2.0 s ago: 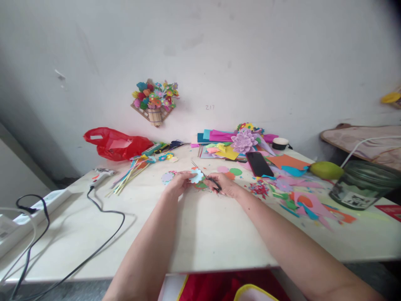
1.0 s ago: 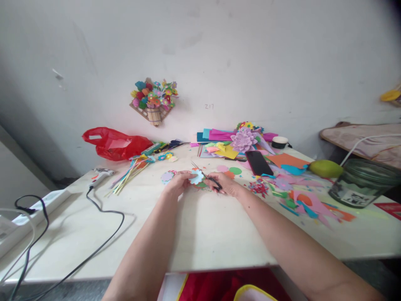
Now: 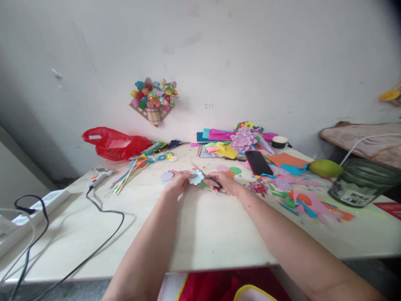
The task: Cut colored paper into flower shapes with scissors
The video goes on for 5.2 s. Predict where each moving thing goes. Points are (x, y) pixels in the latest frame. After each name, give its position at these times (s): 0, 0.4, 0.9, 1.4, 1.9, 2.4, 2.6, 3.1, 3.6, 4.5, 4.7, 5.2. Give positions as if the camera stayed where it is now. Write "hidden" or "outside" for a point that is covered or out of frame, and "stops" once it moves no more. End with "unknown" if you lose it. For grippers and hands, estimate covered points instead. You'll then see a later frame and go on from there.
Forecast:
light blue paper flower cutout: (196, 177) (194, 176) (193, 175) (191, 173) stops

